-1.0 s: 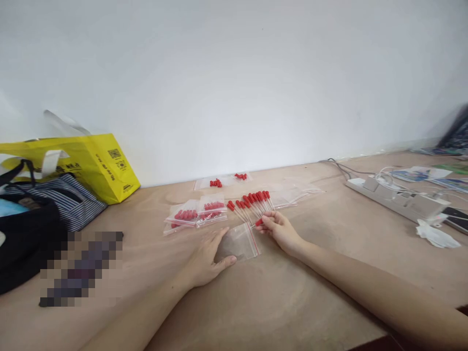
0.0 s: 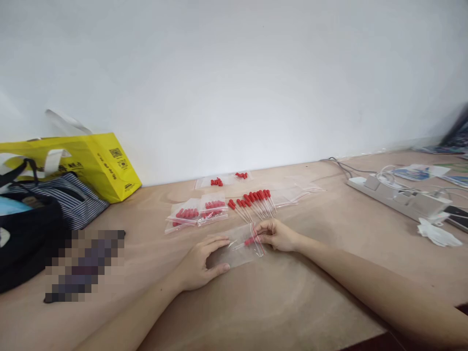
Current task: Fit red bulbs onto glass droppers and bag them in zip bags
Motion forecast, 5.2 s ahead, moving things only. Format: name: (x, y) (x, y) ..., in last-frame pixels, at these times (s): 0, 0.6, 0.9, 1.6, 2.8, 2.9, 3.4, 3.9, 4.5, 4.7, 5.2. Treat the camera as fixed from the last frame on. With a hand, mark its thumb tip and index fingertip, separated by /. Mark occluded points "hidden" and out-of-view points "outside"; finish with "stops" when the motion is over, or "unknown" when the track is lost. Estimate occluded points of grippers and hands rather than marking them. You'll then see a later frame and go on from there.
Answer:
glass dropper with red bulb: (271, 200) (269, 196) (269, 196) (276, 217) (275, 212) (281, 209) (274, 221) (245, 244) (242, 241) stops
glass dropper with red bulb: (236, 210) (236, 210) (236, 210) (236, 210) (236, 210) (236, 210) (236, 210) (236, 210) (236, 210) (236, 208) (237, 195)
right hand: (253, 241)/(253, 242) (263, 195)/(262, 193) (261, 191)/(262, 192) (282, 201)/(281, 205) (284, 204)/(285, 208) (290, 202)/(290, 206) (283, 214)/(281, 217) (256, 243)/(254, 242) (255, 219)/(255, 219) (237, 208)/(238, 207) (235, 195)/(238, 201)

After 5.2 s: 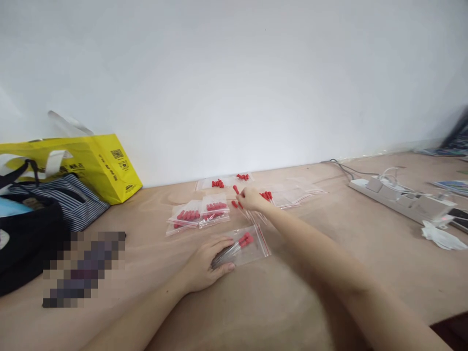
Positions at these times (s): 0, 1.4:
glass dropper with red bulb: (238, 196) (249, 246)
right hand: (236, 196)/(240, 202) (257, 247)/(258, 244)

